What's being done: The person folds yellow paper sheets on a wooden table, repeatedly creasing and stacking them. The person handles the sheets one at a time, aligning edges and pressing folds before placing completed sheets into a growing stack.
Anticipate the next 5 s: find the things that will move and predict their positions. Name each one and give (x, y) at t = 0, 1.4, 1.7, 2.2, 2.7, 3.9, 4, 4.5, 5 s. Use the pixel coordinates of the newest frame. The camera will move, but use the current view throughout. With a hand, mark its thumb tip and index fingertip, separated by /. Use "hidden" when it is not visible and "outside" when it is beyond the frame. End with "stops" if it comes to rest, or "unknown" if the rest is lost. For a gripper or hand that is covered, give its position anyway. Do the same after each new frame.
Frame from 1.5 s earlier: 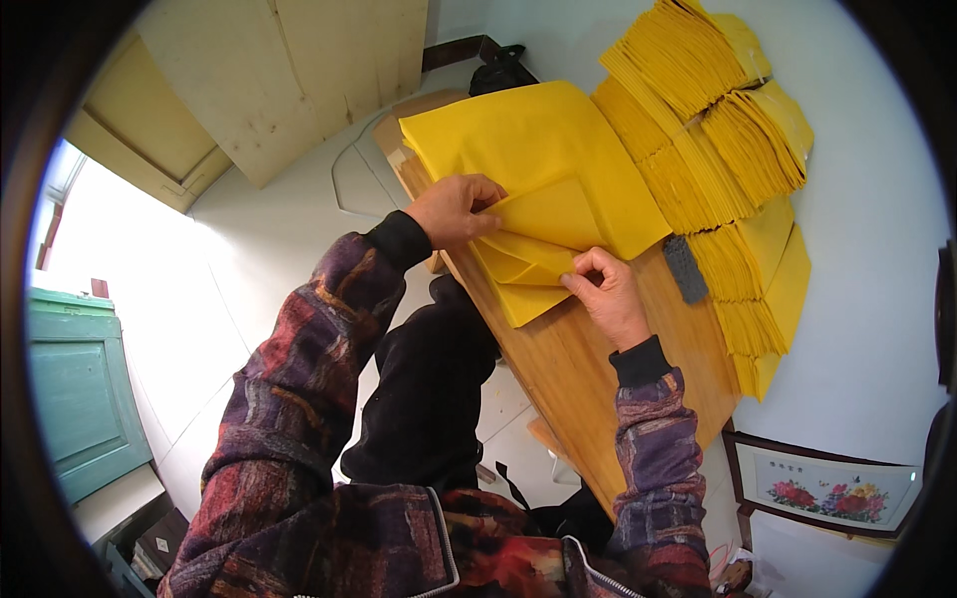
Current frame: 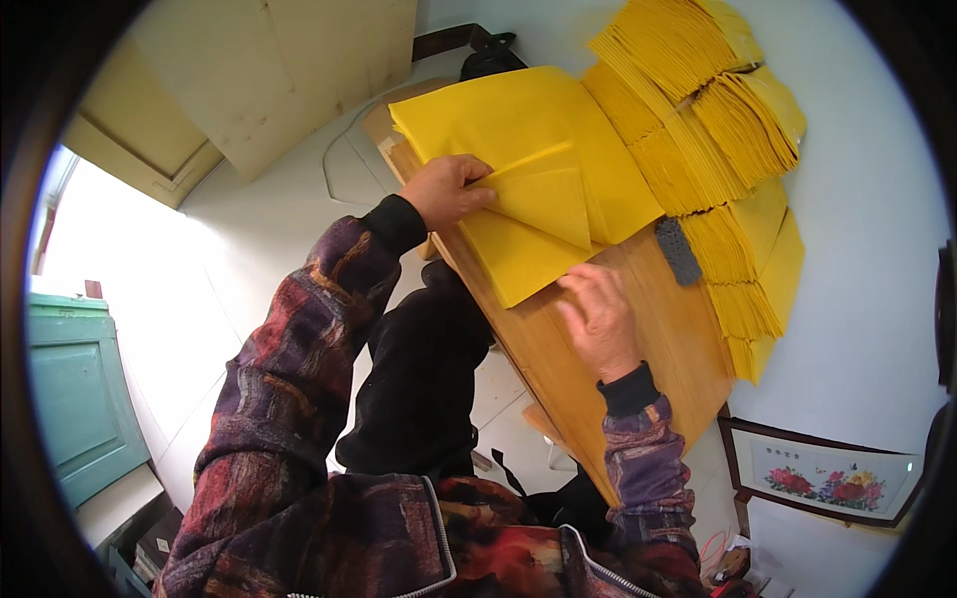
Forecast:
left hand: (488, 196)/(484, 181) (485, 209)/(485, 201) (475, 225)/(484, 212) (473, 221)/(478, 208) (485, 200)/(483, 191) (479, 218)/(486, 200) (474, 226)/(487, 204) (486, 198)/(483, 188) (488, 198)/(484, 187)
right hand: (572, 303)/(576, 285) (552, 268)/(557, 263) (551, 266)/(555, 260) (546, 266)/(555, 258) (559, 277)/(577, 251) (558, 267)/(568, 260) (557, 266)/(569, 260) (561, 265)/(584, 225) (556, 269)/(561, 267)

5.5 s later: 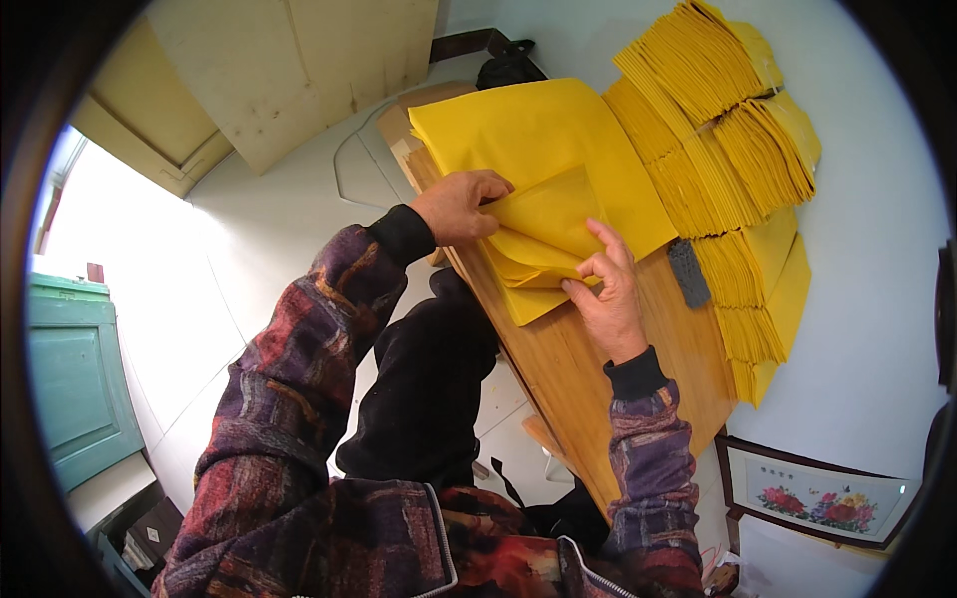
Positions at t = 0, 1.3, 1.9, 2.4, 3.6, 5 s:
left hand: (488, 219)/(504, 208) (507, 210)/(501, 202) (509, 208)/(500, 199) (508, 210)/(501, 200) (501, 220)/(504, 207) (494, 219)/(498, 203)
right hand: (569, 282)/(586, 281) (574, 282)/(604, 239) (568, 288)/(571, 284) (566, 289)/(579, 285) (567, 296)/(586, 258) (649, 281)/(660, 277)

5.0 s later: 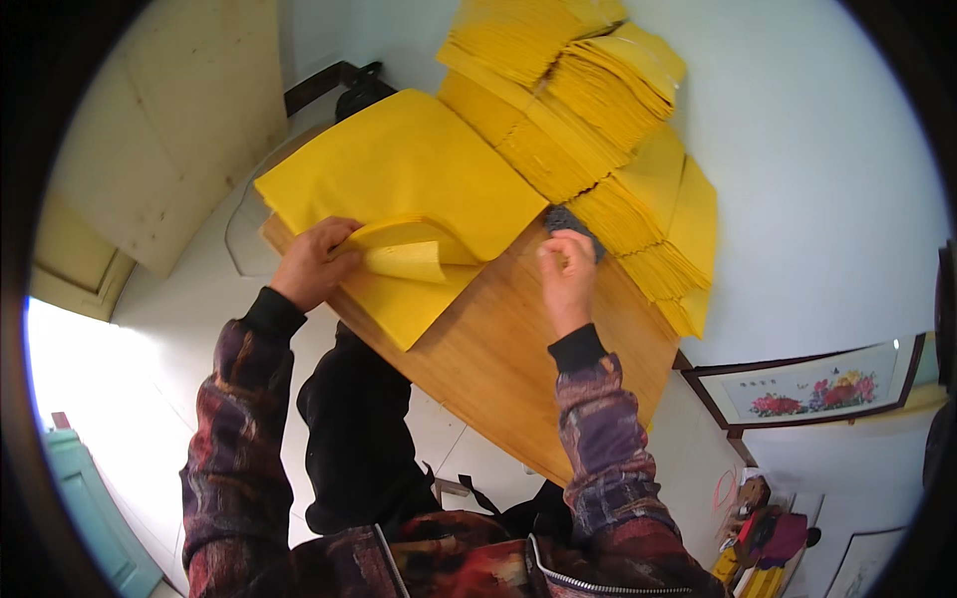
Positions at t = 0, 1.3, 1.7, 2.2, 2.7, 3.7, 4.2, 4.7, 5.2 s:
batch of yellow paper sheets: (399, 188) (376, 195) stops
left hand: (355, 258)/(356, 241) (364, 252)/(366, 236) (365, 253)/(367, 236) (361, 280)/(365, 265) (364, 253)/(366, 232) (365, 272)/(365, 258) (365, 266)/(368, 251) (366, 247)/(366, 235) (365, 247)/(365, 238)
right hand: (532, 259)/(541, 251) (445, 312)/(442, 308) (448, 306)/(448, 301) (447, 298)/(453, 289) (451, 328)/(444, 315) (447, 304)/(446, 296) (451, 305)/(446, 281) (453, 307)/(442, 293) (449, 305)/(445, 301)

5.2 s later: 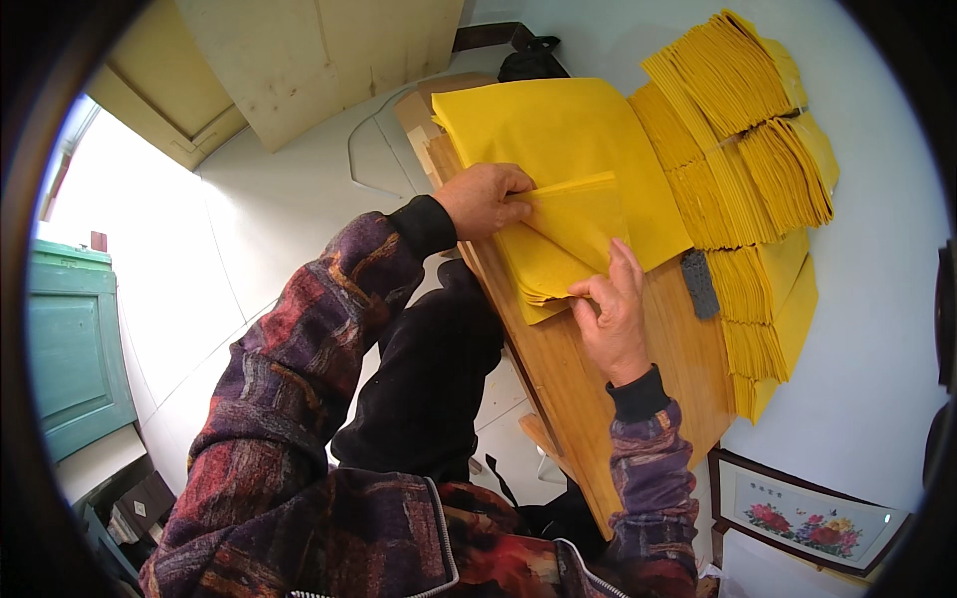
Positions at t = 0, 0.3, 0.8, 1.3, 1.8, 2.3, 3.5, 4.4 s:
batch of yellow paper sheets: (553, 166) (554, 166) (555, 166) (555, 167) (555, 165) (555, 165) (586, 168) (606, 290)
left hand: (525, 208)/(525, 199) (517, 223)/(526, 201) (511, 234)/(526, 212) (528, 212)/(527, 197) (529, 209)/(527, 196) (532, 217)/(526, 200) (496, 216)/(502, 205) (513, 303)/(530, 265)
right hand: (582, 298)/(582, 293) (581, 296)/(590, 292) (582, 294)/(590, 289) (589, 297)/(606, 258) (589, 294)/(595, 285) (594, 284)/(598, 284) (593, 258)/(599, 249) (629, 395)/(630, 387)

